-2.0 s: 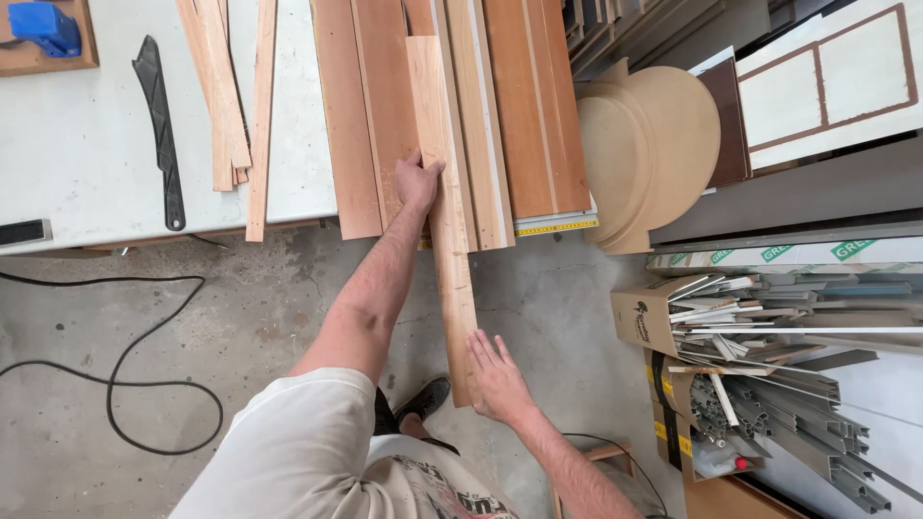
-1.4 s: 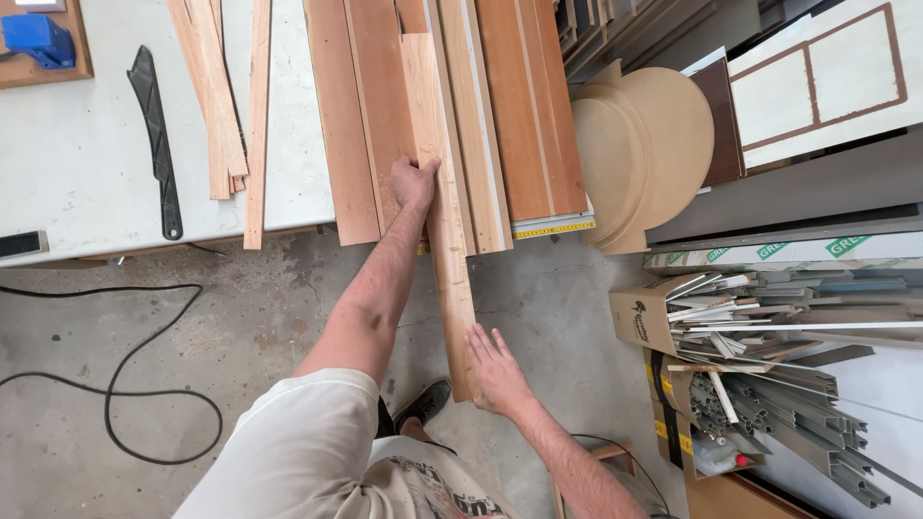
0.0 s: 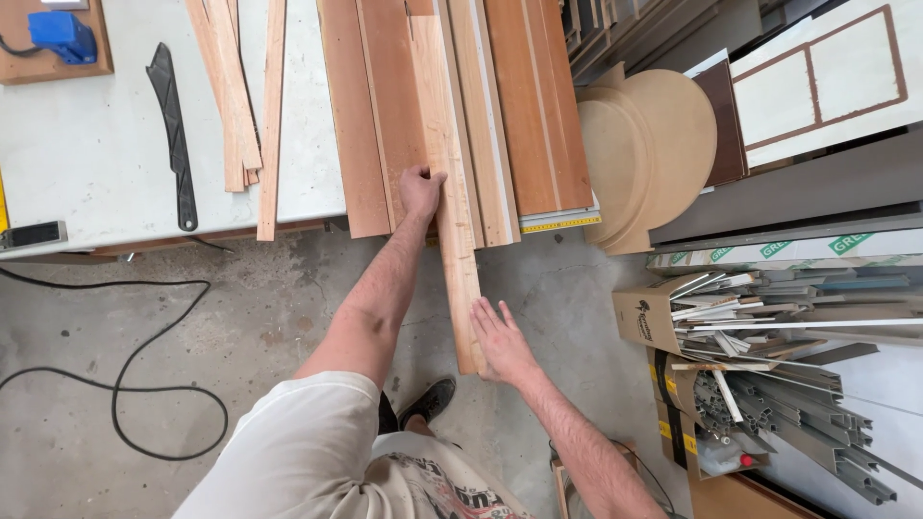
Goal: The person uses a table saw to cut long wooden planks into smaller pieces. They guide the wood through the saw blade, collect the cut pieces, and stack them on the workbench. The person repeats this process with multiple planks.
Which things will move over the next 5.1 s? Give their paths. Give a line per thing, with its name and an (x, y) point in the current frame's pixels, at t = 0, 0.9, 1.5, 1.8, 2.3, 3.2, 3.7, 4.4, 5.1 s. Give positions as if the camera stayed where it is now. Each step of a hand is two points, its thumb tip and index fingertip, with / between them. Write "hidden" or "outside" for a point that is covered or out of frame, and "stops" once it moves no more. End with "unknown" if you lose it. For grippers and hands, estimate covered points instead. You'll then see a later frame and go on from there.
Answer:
pale wooden plank: (450, 195) (448, 180) (445, 174) (445, 171) (447, 165) (449, 157) (448, 153) (448, 147) (447, 141)
right hand: (485, 373)/(473, 315) (484, 356)/(469, 301) (481, 348)/(465, 292) (481, 343)/(466, 288) (480, 339)/(466, 280) (480, 323)/(464, 266) (479, 315)/(465, 260) (477, 309)/(463, 251) (476, 300)/(463, 242)

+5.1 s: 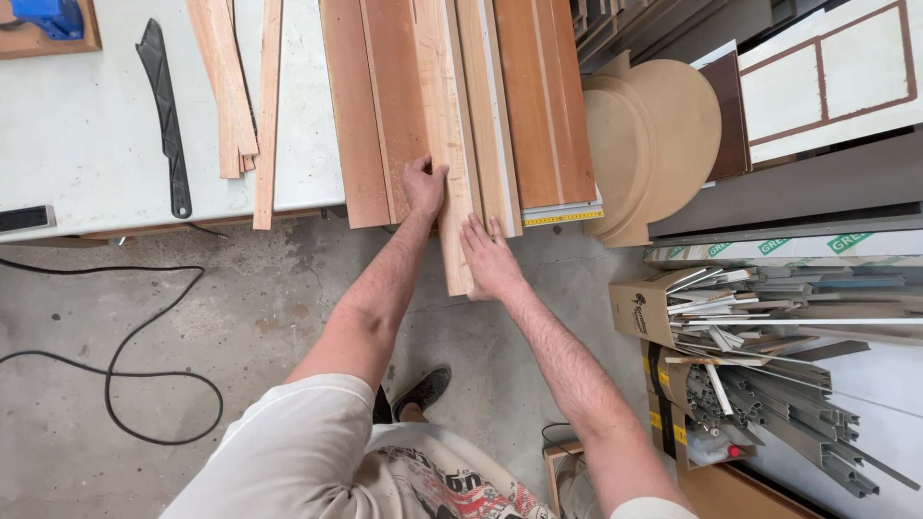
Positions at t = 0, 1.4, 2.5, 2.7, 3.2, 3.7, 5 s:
pale wooden plank: (447, 130) (446, 115) (447, 108) (447, 104) (447, 96) (444, 91) (441, 69)
left hand: (447, 169)/(431, 157) (445, 166)/(429, 146) (442, 151)/(431, 136) (441, 148)/(430, 132) (445, 168)/(434, 159) (446, 154)/(434, 144) (449, 221)/(437, 166)
right hand: (474, 293)/(461, 234) (471, 272)/(459, 212) (473, 257)/(461, 189) (473, 255)/(461, 185) (471, 248)/(459, 179) (468, 233)/(456, 164) (467, 213)/(459, 153)

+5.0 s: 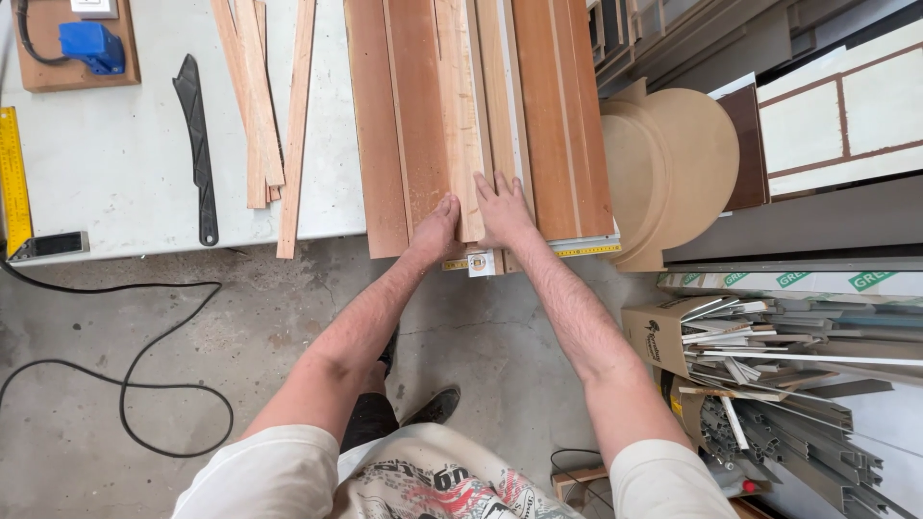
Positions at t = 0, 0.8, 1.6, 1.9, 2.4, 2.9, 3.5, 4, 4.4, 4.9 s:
pale wooden plank: (461, 105) (462, 95) (459, 88) (458, 83) (459, 69) (459, 58) (457, 44) (456, 30) (454, 22) (454, 11)
left hand: (465, 252)/(454, 197) (463, 235)/(454, 182) (408, 216)/(394, 175) (345, 227)/(330, 186) stops
right hand: (483, 246)/(477, 186) (485, 230)/(477, 173) (481, 209)/(478, 155) (479, 198)/(477, 142) (479, 178)/(475, 123) (479, 163)/(474, 109) (480, 145)/(473, 93) (478, 130)/(478, 91) (477, 119)/(475, 77) (476, 107)/(471, 59)

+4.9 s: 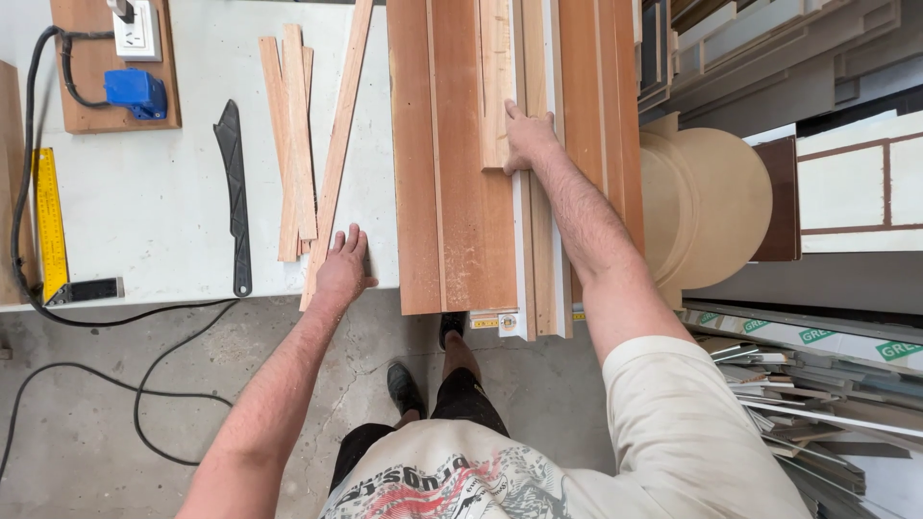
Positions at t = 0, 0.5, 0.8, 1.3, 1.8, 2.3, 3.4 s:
pale wooden plank: (496, 75) (495, 61) (494, 56) (493, 39) (494, 11) outside outside
right hand: (511, 171)/(509, 121) (511, 159)/(508, 105) (509, 149)/(506, 93) (503, 141)/(509, 93) (502, 114)/(509, 66) (498, 53)/outside outside

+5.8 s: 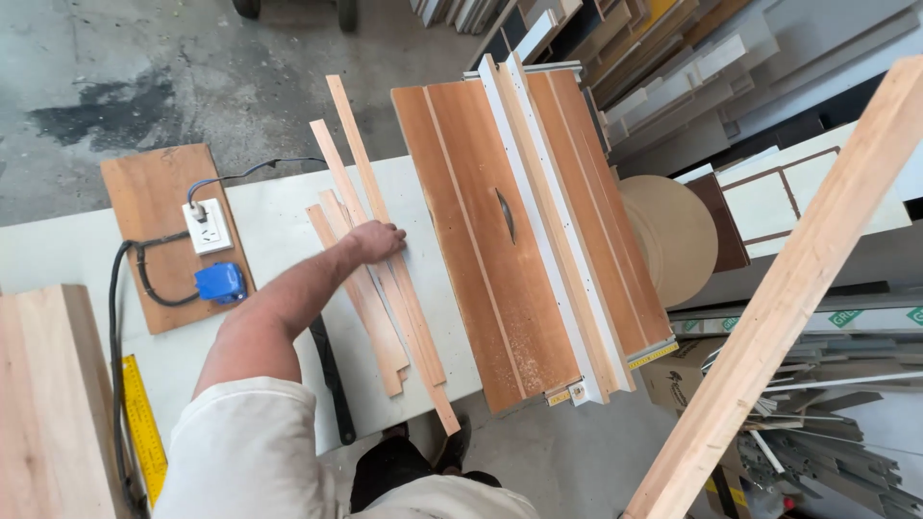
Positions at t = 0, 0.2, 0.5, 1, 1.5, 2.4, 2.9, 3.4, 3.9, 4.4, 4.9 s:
pale wooden plank: hidden (762, 296) (613, 289) outside outside outside outside outside stops
long thin wood strip: (384, 228) (375, 256) (390, 269) stops
long thin wood strip: (382, 277) (378, 300) (392, 314) stops
left hand: (381, 248)/(394, 247) (380, 278)/(391, 273) (441, 388)/(436, 386) outside outside outside outside outside outside outside outside

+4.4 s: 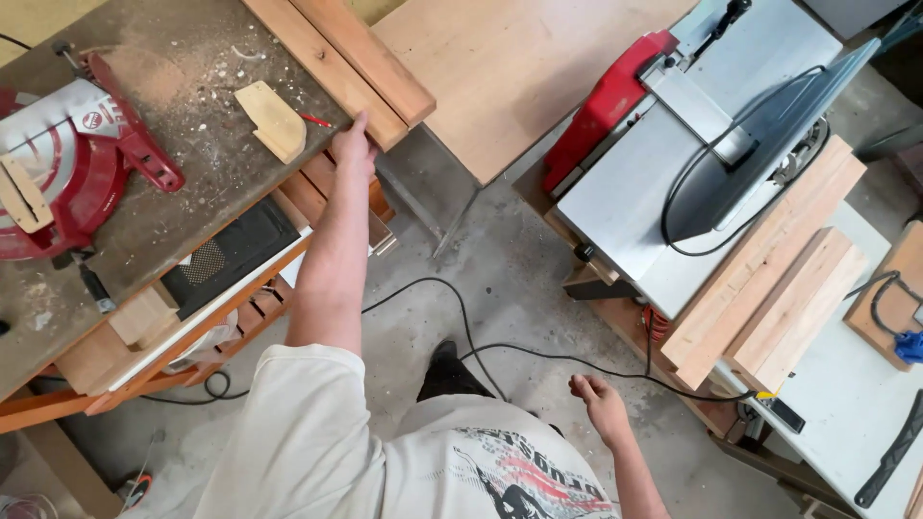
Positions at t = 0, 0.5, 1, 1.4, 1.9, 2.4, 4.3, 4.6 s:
wooden plank with a dark knot: (314, 61) (299, 69) (300, 64) (456, 85) (710, 309) outside outside outside
left hand: (363, 113)/(362, 120) (339, 108)/(349, 126) (364, 122)/(358, 133) (468, 218)/(449, 198) (619, 406)/(615, 360) outside outside outside
right hand: (577, 376)/(570, 383) (553, 363)/(550, 373) (541, 371)/(539, 381) (531, 290)/(534, 278) (765, 357)/(755, 315) outside outside outside

